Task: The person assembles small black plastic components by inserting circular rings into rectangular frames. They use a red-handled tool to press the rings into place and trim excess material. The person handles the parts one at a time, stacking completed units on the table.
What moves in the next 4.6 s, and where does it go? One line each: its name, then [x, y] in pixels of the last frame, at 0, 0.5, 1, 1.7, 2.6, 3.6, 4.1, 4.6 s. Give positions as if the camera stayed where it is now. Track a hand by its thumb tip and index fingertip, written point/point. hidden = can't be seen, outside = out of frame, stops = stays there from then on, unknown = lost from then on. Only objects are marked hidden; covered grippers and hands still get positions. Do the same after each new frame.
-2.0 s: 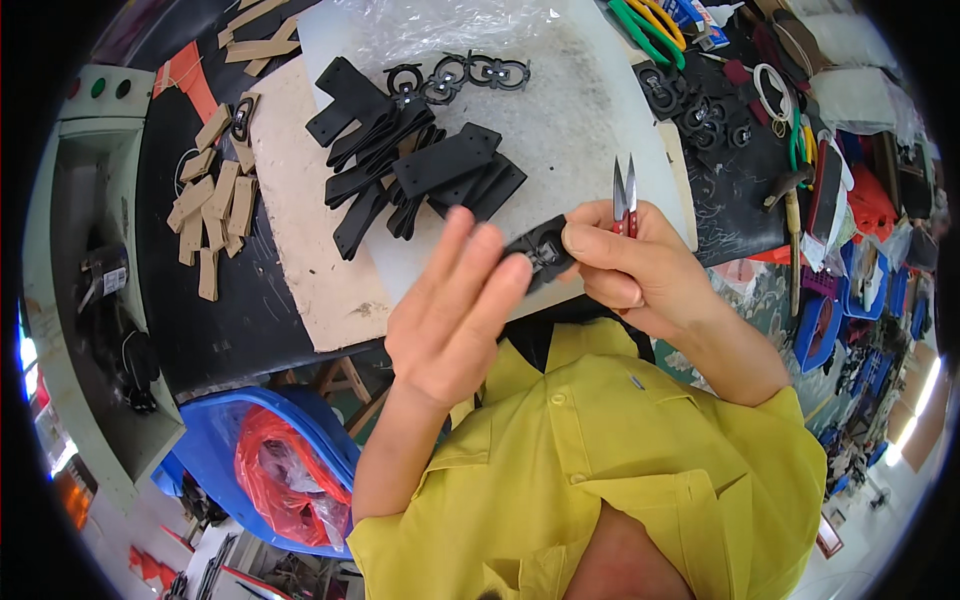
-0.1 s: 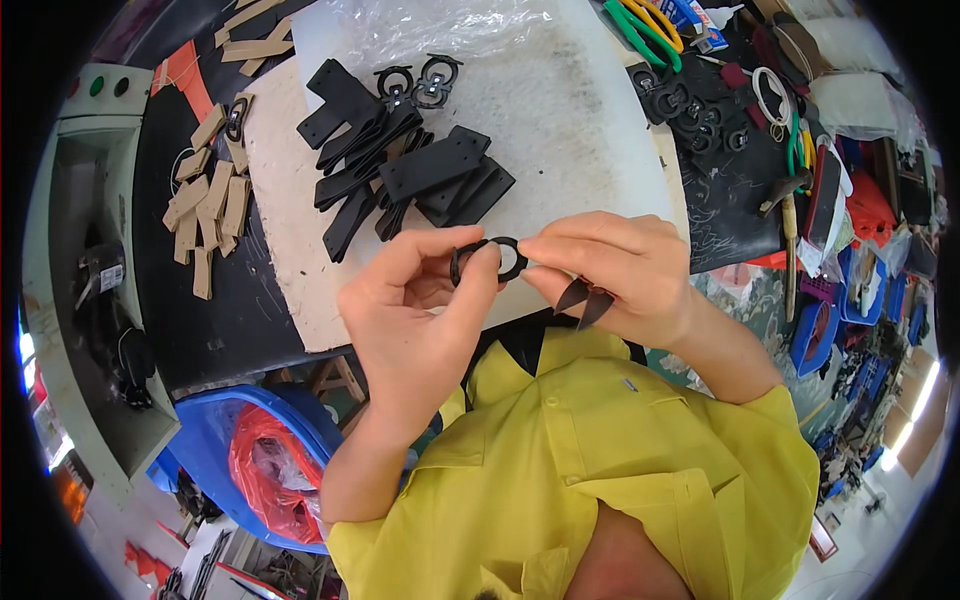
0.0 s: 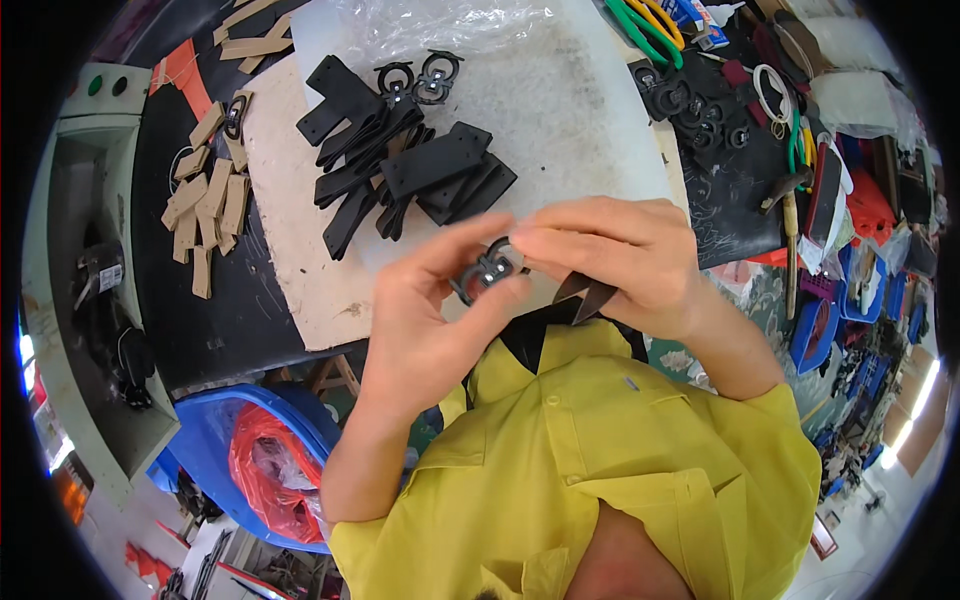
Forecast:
red-handled thread snips: [588, 291] [593, 240] [569, 318] [632, 263] [621, 269] [611, 314] [603, 253] [597, 274]
black double-ring buckle: [489, 271] [485, 267] [476, 275] [521, 249] [531, 287] [526, 277] [506, 250] [509, 251]
black rectangular strap piece: [437, 159] [437, 159] [437, 159] [429, 168] [529, 263] [530, 253] [504, 271] [504, 274]
left hand: [512, 276]/[502, 235] [483, 261]/[462, 233] [475, 263]/[455, 245] [409, 201]/[388, 175] [499, 309]/[486, 259] [487, 281]/[474, 225] [468, 286]/[474, 251] [497, 293]/[485, 249]
right hand: [553, 259]/[537, 234] [528, 262]/[532, 241] [536, 293]/[523, 261] [557, 266]/[553, 245] [545, 297]/[547, 265] [535, 299]/[549, 278] [536, 271]/[535, 241] [549, 256]/[541, 239]

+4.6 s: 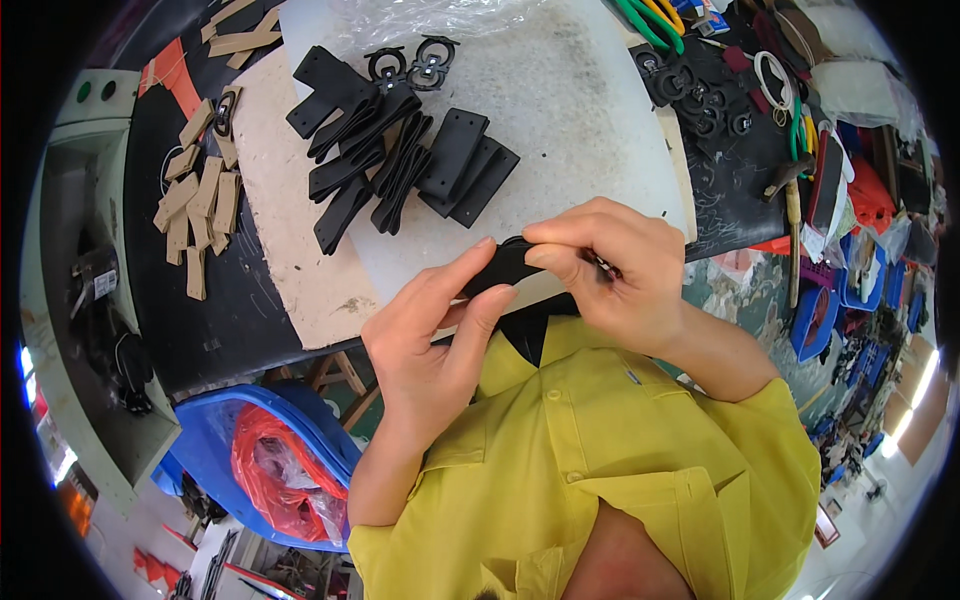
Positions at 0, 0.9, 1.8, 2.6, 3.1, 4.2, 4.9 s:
red-handled thread snips: [602, 265] [593, 225] [570, 258] [583, 233] [591, 217] [590, 261] [569, 268]
black double-ring buckle: [510, 243] hidden hidden hidden hidden [473, 247] hidden
black rectangular strap piece: [504, 267] [500, 264] [486, 308] [512, 253] [496, 234] [482, 261] [503, 230]
left hand: [497, 287]/[484, 241] [503, 277]/[495, 246] [485, 288]/[480, 279] [487, 258]/[478, 250] [470, 274]/[454, 235] [453, 283]/[447, 263] [458, 266]/[458, 226]
right hand: [551, 247]/[543, 230] [532, 248]/[538, 249] [565, 277]/[549, 257] [543, 300]/[541, 279] [533, 247]/[511, 222] [583, 271]/[566, 244] [545, 286]/[537, 260]

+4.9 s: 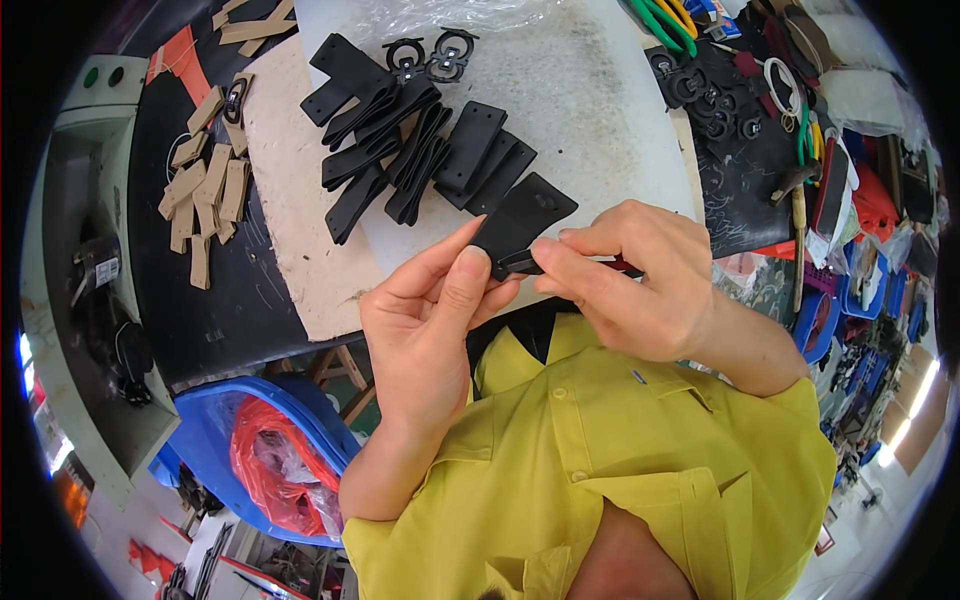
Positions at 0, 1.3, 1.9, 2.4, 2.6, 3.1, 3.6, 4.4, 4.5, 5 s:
red-handled thread snips: [585, 262] [640, 215] [640, 203] [640, 193] [592, 266] [576, 255] [619, 259] [598, 247] [605, 237] [638, 182]
black rectangular strap piece: [519, 223] [563, 270] hidden hidden hidden hidden hidden hidden hidden hidden
black double-ring buckle: [450, 55] [450, 55] [490, 60] [526, 201] [505, 216] [545, 265] [513, 241] [508, 239] [474, 213] [549, 185]
black rectangular strap piece: hidden hidden hidden [354, 204] [354, 204] [354, 204] [354, 204] [354, 204] [362, 196] [422, 228]
left hand: [475, 257]/[475, 218] [532, 255]/[529, 239] [482, 58]/[480, 46] [525, 190]/[509, 162] [506, 205]/[489, 184] [535, 252]/[523, 210] [499, 242]/[483, 220] [331, 236]/[306, 210] [343, 231]/[317, 199] [399, 269]/[378, 252]
right hand: [561, 281]/[555, 253] [596, 229]/[584, 248] [693, 93]/[698, 74] [569, 207]/[579, 184] [565, 236]/[572, 202] [572, 228]/[554, 190] [561, 258]/[557, 229] [529, 253]/[524, 226] [507, 231]/[505, 209] [565, 203]/[559, 188]

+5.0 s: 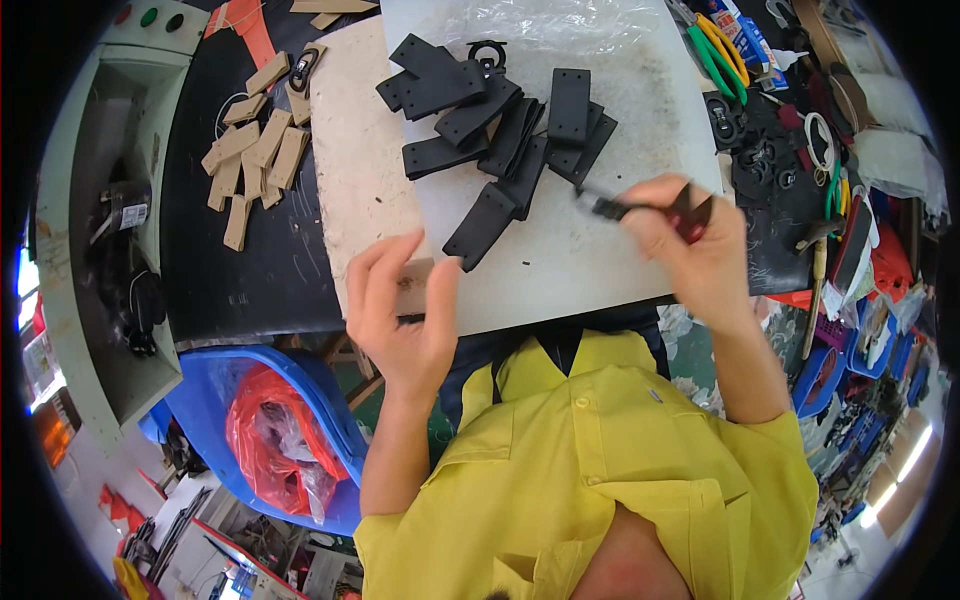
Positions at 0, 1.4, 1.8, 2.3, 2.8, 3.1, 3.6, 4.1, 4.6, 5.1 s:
red-handled thread snips: [689, 216] [634, 261] [657, 308] [646, 281] [623, 365] [665, 268] [653, 286] [653, 268] [643, 260] [599, 289]
black double-ring buckle: [607, 206] [553, 288] [581, 300] [578, 291] [577, 269] [577, 256] [572, 257] [561, 266] hidden hidden
black rectangular strap piece: [480, 226] [552, 256] [558, 279] [569, 285] [576, 257] [561, 279] [559, 275] [565, 274] [538, 290] [546, 311]
left hand: [450, 263]/[434, 242] [502, 296]/[518, 261] [530, 288]/[541, 258] [564, 313]/[554, 272] [532, 290]/[529, 242] [525, 293]/[533, 253] [544, 293]/[530, 251] [565, 291]/[560, 263] [542, 273]/[547, 270] [552, 307]/[544, 297]
right hand: [620, 225]/[616, 210] [575, 285]/[571, 273] [586, 302]/[597, 285] [578, 298]/[596, 270] [583, 311]/[592, 280] [593, 281]/[593, 263] [593, 270]/[592, 262] [598, 264]/[604, 257] [623, 272]/[613, 239] [628, 292]/[617, 280]

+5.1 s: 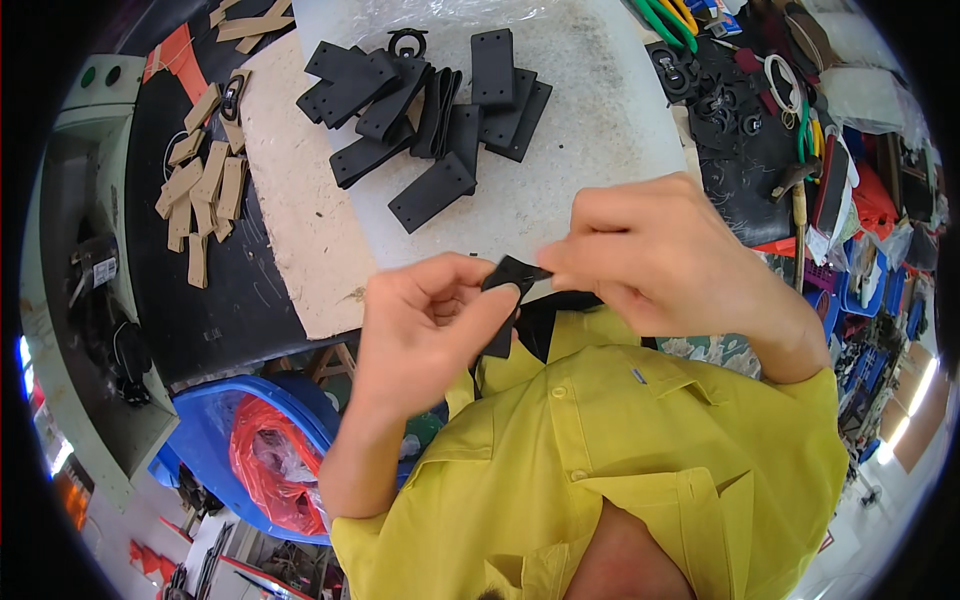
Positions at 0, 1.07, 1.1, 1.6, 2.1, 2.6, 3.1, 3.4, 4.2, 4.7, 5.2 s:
red-handled thread snips: [552, 271] [583, 211] [573, 207] [593, 216] [589, 263] [586, 241] [525, 259] [631, 192] [762, 97] [408, 50] [563, 22]
black double-ring buckle: hidden hidden hidden hidden hidden hidden [508, 214] [536, 231] hidden hidden hidden
black rectangular strap piece: [502, 301] [448, 220] [447, 216] [468, 258] [491, 261] [469, 228] [513, 225] [541, 236] hidden hidden hidden
black double-ring buckle: [406, 46] [406, 46] [406, 46] [406, 46] [406, 46] [406, 46] [406, 46] [406, 46] [402, 60] [400, 69] [454, 71]
left hand: [505, 296]/[498, 287] [430, 226]/[423, 221] [431, 229]/[424, 221] [443, 265]/[439, 241] [451, 266]/[454, 248] [435, 246]/[435, 215] [472, 261]/[459, 217] [476, 264]/[485, 228] [454, 36]/[453, 33] [392, 88]/[372, 52] [449, 109]/[412, 58]
right hand: [584, 270]/[569, 259] [520, 250]/[520, 223] [509, 249]/[506, 222] [562, 256]/[541, 200] [596, 268]/[574, 246] [572, 262]/[560, 230] [542, 262]/[538, 241] [579, 223]/[553, 237] [734, 79]/[733, 67] [423, 60]/[413, 45] [486, 46]/[496, 37]

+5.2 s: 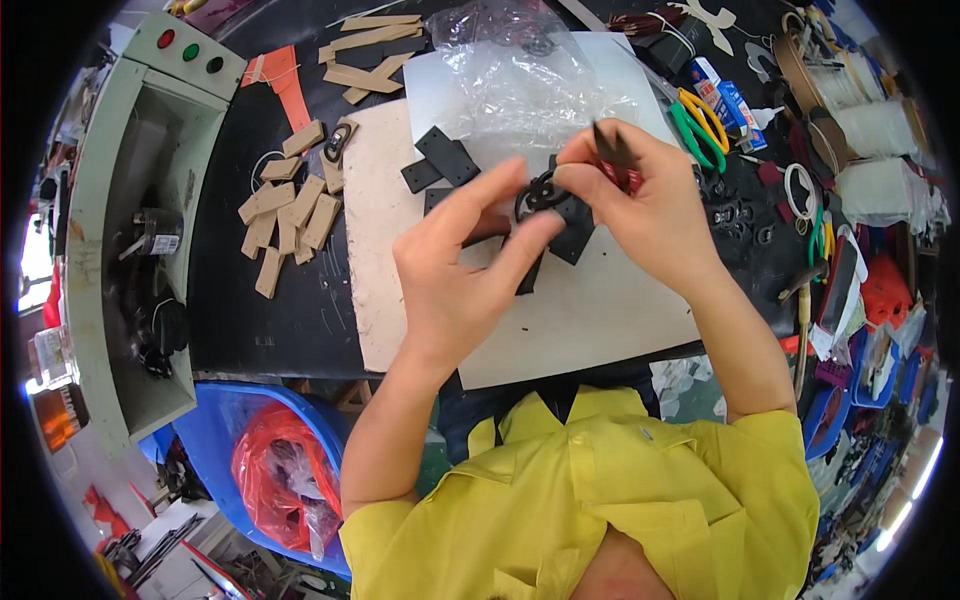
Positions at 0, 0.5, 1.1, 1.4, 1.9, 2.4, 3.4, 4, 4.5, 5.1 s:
red-handled thread snips: [619, 162] [625, 307] [622, 319] [630, 299] [595, 404] [692, 332] [626, 373] [629, 370] [632, 367] [626, 343]
black double-ring buckle: [542, 195] [548, 285] [555, 324] [543, 311] [529, 354] [612, 291] [533, 366] [565, 360] [567, 362] [567, 349]
black rectangular strap piece: hidden hidden hidden hidden [525, 308] [539, 325] [543, 324] [552, 350] [556, 346] [559, 342]
black rectangular strap piece: [497, 277] [497, 277] [497, 277] [497, 277] [497, 277] [497, 277] [533, 309] stops
left hand: [531, 219]/[511, 174] [537, 274]/[533, 259] [554, 315]/[546, 289] [536, 314]/[516, 289] [523, 356]/[503, 339] [518, 346]/[511, 329] [495, 337]/[508, 306] [546, 364]/[540, 324] [536, 356]/[547, 325] [551, 366]/[548, 330]
right hand: [563, 174]/[570, 167] [575, 294]/[584, 268] [591, 298]/[590, 278] [579, 317]/[579, 299] [574, 376]/[563, 351] [635, 308]/[636, 292] [566, 371]/[557, 358] [568, 380]/[578, 355] [573, 367]/[591, 352] [571, 351]/[594, 336]

